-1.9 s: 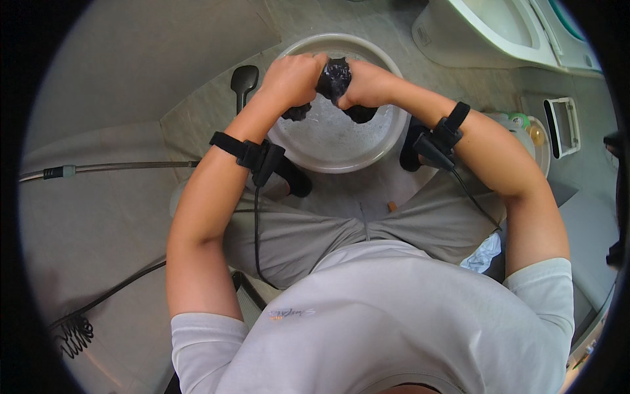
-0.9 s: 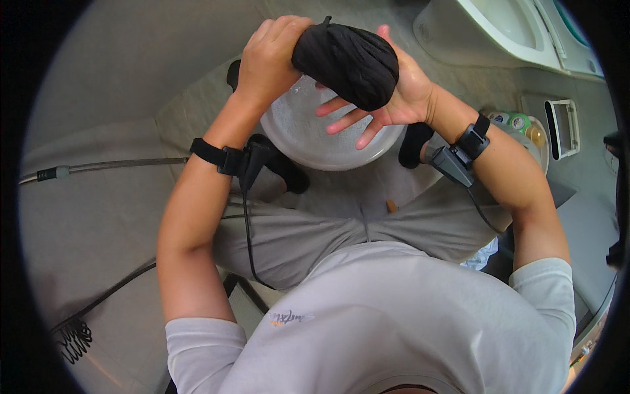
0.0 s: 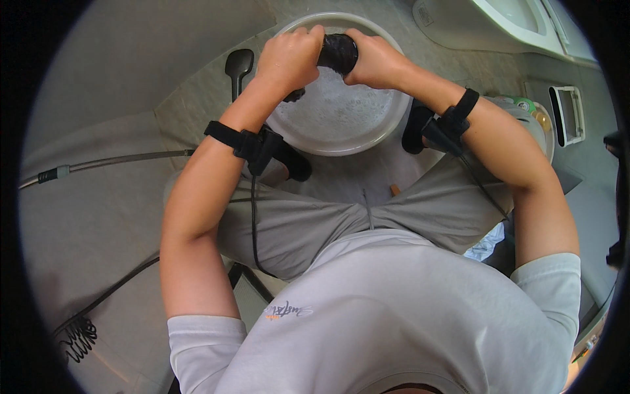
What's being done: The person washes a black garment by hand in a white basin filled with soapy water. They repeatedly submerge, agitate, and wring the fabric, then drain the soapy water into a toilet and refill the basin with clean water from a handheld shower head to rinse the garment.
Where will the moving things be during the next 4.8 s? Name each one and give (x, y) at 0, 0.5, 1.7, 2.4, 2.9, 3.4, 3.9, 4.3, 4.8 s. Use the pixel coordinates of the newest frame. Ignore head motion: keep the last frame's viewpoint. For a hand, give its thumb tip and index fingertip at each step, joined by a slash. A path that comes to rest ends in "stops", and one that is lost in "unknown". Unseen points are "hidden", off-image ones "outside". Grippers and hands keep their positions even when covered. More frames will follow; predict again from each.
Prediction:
black garment: (336, 54) (325, 39) outside outside outside (250, 7) (271, 4) (299, 12) (304, 34)
left hand: (305, 56)/(316, 36) (304, 47)/(305, 30) (272, 8)/outside (276, 5)/outside outside (247, 9)/outside (299, 23)/(303, 7) (326, 14)/(310, 7) (316, 22)/(317, 19)
right hand: (348, 77)/(342, 41) (342, 50)/(338, 18) outside/(321, 9) outside/(284, 26) (327, 27)/outside outside (301, 66)/(299, 37) (325, 58)/(334, 36) (319, 57)/(324, 20)

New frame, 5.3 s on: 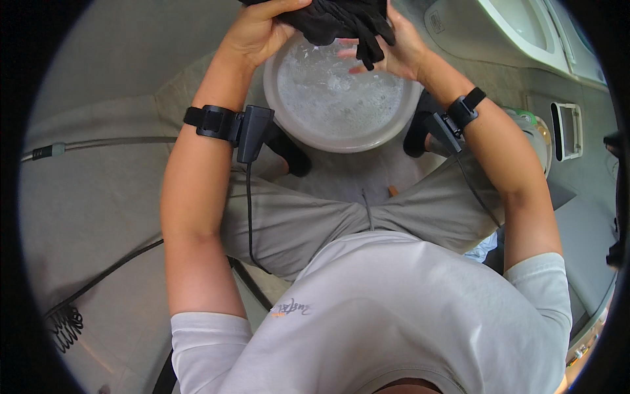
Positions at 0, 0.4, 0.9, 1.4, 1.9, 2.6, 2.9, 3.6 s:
black garment: (330, 16) (328, 33) (331, 23) (314, 2) (300, 0) (326, 2) (332, 8) outside
left hand: (303, 2)/outside (337, 17)/outside (342, 11)/(323, 4) (338, 12)/(329, 9) (315, 7)/outside (346, 19)/(323, 3) (337, 22)/(310, 10) outside
right hand: (375, 4)/(343, 24) (335, 36)/(319, 55) (336, 60)/(344, 53) (343, 48)/(349, 19) (388, 0)/(344, 30) (346, 70)/(347, 63) (351, 64)/(347, 52) (358, 2)/(312, 34)

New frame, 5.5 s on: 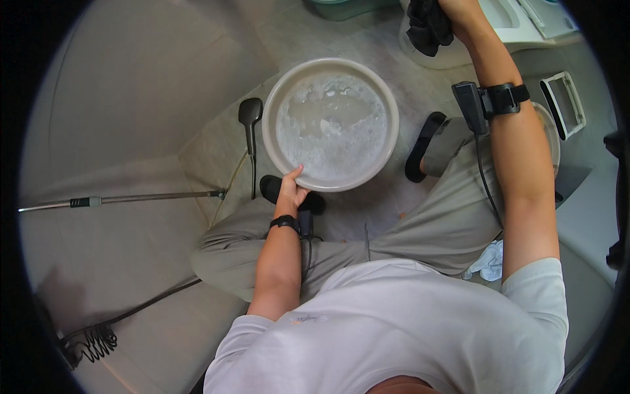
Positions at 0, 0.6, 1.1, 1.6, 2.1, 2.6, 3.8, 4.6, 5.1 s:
black garment: (429, 25) (583, 105) (546, 159) (526, 166) hidden hidden (532, 173) stops
large white plastic basin: (331, 125) (317, 121) (308, 123) (305, 123) (327, 116) (333, 119) (337, 28) (383, 5) outside
left hand: (300, 164)/(305, 163) (291, 164)/(292, 161) (282, 160)/(283, 160) (276, 156)/(277, 158) (263, 142)/(275, 144) (268, 145)/(281, 145) (214, 38)/(233, 42) outside outside
right hand: outside (570, 45)/(574, 45) (533, 162)/(547, 164) (523, 172)/(534, 169) (565, 95)/(560, 78) (386, 70)/(396, 81) (436, 5)/(418, 6) (470, 2)/outside (471, 10)/outside

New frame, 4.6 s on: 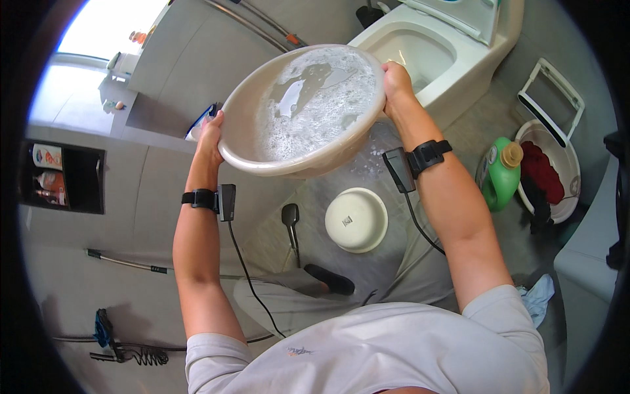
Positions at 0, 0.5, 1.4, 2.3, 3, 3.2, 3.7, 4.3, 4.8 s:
large white plastic basin: (301, 110) (304, 102) (312, 87) (319, 60) (341, 30) (346, 32) (317, 34) (259, 156) (318, 202)
left hand: (219, 112)/(226, 113) (220, 94)/(234, 100) (221, 59)/(235, 63) outside/(255, 6) (322, 0)/(302, 6) (351, 10)/(330, 14) (259, 59)/(252, 62) (246, 202)/(243, 198) (298, 240)/(300, 233)
right hand: (384, 63)/(369, 68) (392, 68)/(378, 66) (405, 73)/(390, 66) (382, 84)/(372, 95) (357, 80)/(339, 93) (350, 88)/(335, 96) (341, 99)/(353, 94) (492, 112)/(481, 91) (527, 225)/(531, 215)

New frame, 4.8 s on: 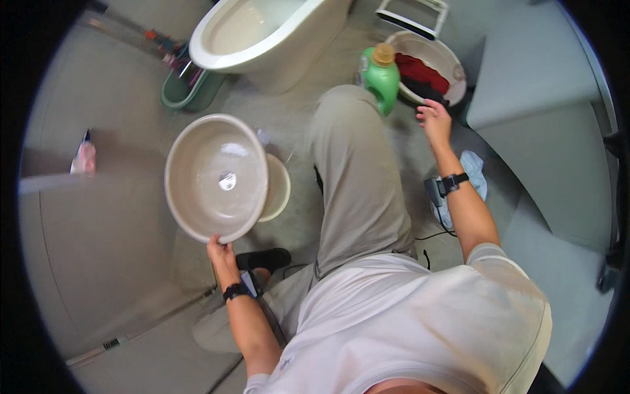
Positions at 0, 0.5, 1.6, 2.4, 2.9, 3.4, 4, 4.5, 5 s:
large white plastic basin: (217, 178) (231, 192) (238, 205) stops
dark gray handheld shower head: (198, 219) (198, 219) (198, 219) (202, 231) (198, 208) (228, 189) (243, 183) (233, 185) (234, 191)
left hand: (216, 231)/(215, 225) (234, 237)/(231, 240) (187, 317)/(186, 316) (211, 264)/(204, 264) (169, 274)/(161, 260) (155, 291)/(134, 279) unknown
right hand: (426, 106)/(426, 98) (284, 55)/(271, 47) (204, 198)/(205, 194) (206, 183)/(204, 175) (214, 220)/(158, 214) (243, 207)/(202, 195) (242, 197)/(214, 189) (243, 200)/(209, 191) (243, 198)/(207, 202)

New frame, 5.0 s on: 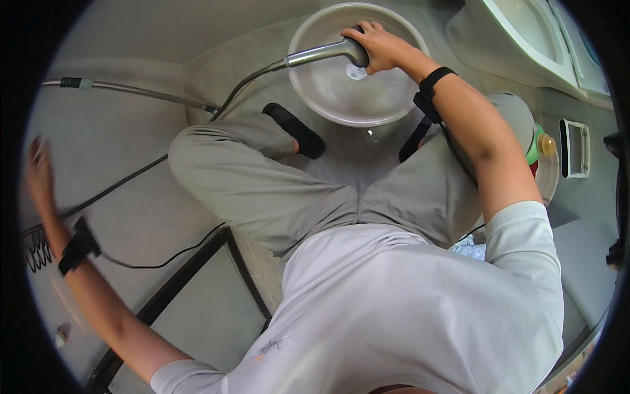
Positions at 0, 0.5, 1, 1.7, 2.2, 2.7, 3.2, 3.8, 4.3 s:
dark gray handheld shower head: (352, 51) (359, 58) (374, 34) (353, 31) (364, 48) (375, 52) (377, 52) (364, 38) (341, 3)
left hand: (48, 141)/(37, 137) (327, 83)/(319, 70) (326, 64)/(315, 53) (298, 47)/(294, 33) (330, 63)/(326, 50) (143, 49)/(125, 39) unknown
right hand: (369, 66)/(342, 34) (386, 80)/(346, 47) (399, 44)/(385, 10) (392, 47)/(370, 11) (378, 79)/(351, 32) (395, 71)/(376, 40) (397, 76)/(381, 43) (382, 52)/(358, 25) (411, 43)/(438, 16)

